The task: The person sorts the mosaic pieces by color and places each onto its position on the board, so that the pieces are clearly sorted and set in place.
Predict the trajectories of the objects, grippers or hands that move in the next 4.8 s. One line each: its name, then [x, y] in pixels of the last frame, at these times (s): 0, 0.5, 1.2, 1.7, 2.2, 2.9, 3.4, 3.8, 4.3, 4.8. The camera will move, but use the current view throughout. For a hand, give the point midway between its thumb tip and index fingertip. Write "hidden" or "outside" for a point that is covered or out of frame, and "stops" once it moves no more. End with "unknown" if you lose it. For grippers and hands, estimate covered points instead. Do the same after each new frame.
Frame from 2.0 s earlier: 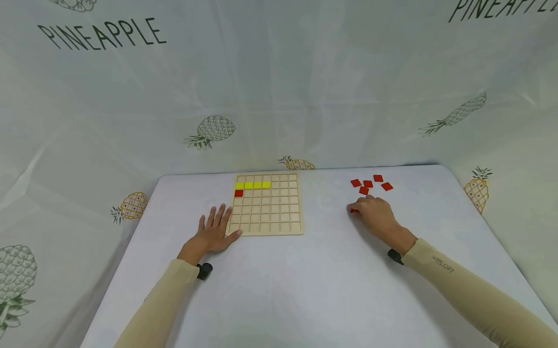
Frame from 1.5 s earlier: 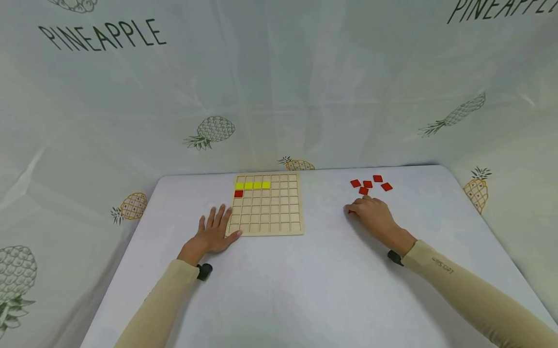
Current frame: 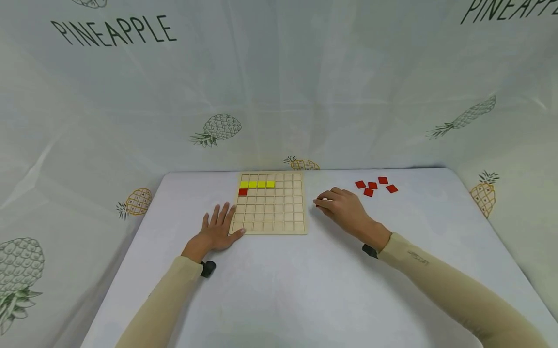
red square mosaic tile: [318, 205] [301, 201] [280, 200] [267, 198] [258, 193] [251, 191] stops
right hand: [320, 207] [302, 204] [279, 201] [265, 200] [257, 195] [250, 192] [248, 190] [247, 191] [248, 191] [254, 198]

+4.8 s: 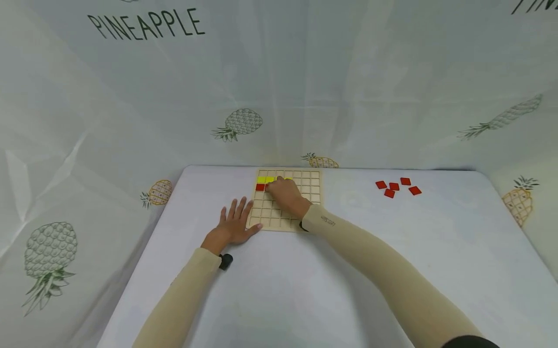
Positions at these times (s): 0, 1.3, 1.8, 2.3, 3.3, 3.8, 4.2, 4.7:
right hand: [272, 195] [319, 198] [342, 199] [363, 200] [396, 196] stops

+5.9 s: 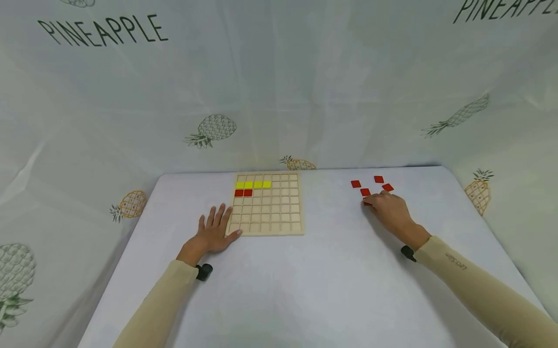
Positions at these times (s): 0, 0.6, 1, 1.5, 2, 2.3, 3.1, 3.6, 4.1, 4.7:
red square mosaic tile: [366, 204] [367, 206] [359, 204] [336, 201] [314, 200] [301, 200] [280, 199] [269, 196] [262, 194] [257, 191]
right hand: [372, 207] [373, 208] [365, 206] [340, 203] [316, 203] [303, 201] [280, 201] [268, 198] [262, 195] [257, 193]

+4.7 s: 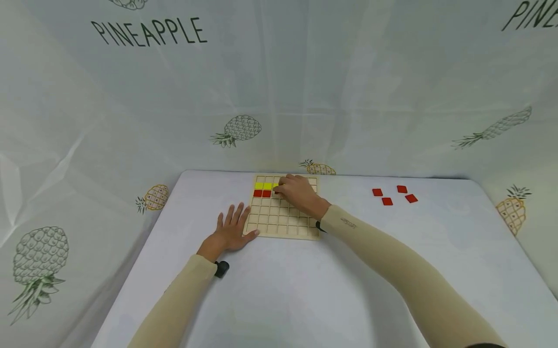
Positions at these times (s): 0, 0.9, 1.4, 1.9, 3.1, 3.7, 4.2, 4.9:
right hand: [277, 195] [274, 196] [276, 197] [282, 203] [332, 206] [357, 209] [378, 208] [392, 205]

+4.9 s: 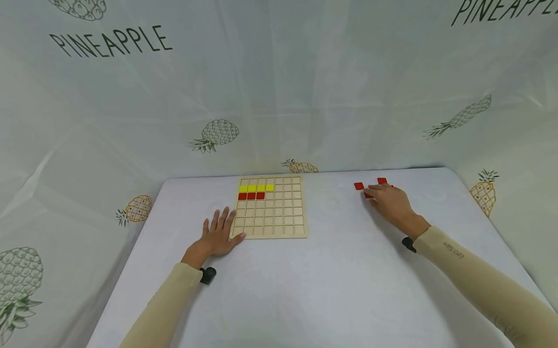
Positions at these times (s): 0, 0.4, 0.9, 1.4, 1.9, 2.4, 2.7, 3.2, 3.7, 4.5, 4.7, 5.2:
red square mosaic tile: [368, 195] [367, 195] [366, 196] [364, 199] [351, 199] [332, 197] [319, 196] [299, 197] [287, 195] [273, 192] [270, 192] [268, 193]
right hand: [372, 198] [374, 196] [372, 197] [371, 200] [356, 200] [335, 198] [322, 197] [302, 198] [288, 197] [272, 195] stops

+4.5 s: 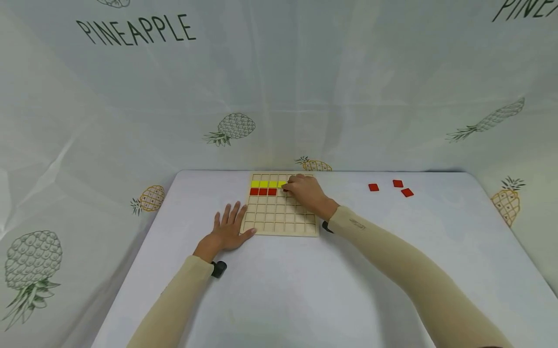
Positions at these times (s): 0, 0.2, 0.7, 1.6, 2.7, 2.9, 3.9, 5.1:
right hand: [285, 192] [282, 191] [281, 190] [283, 195] [317, 199] [327, 198] [377, 192] [381, 193]

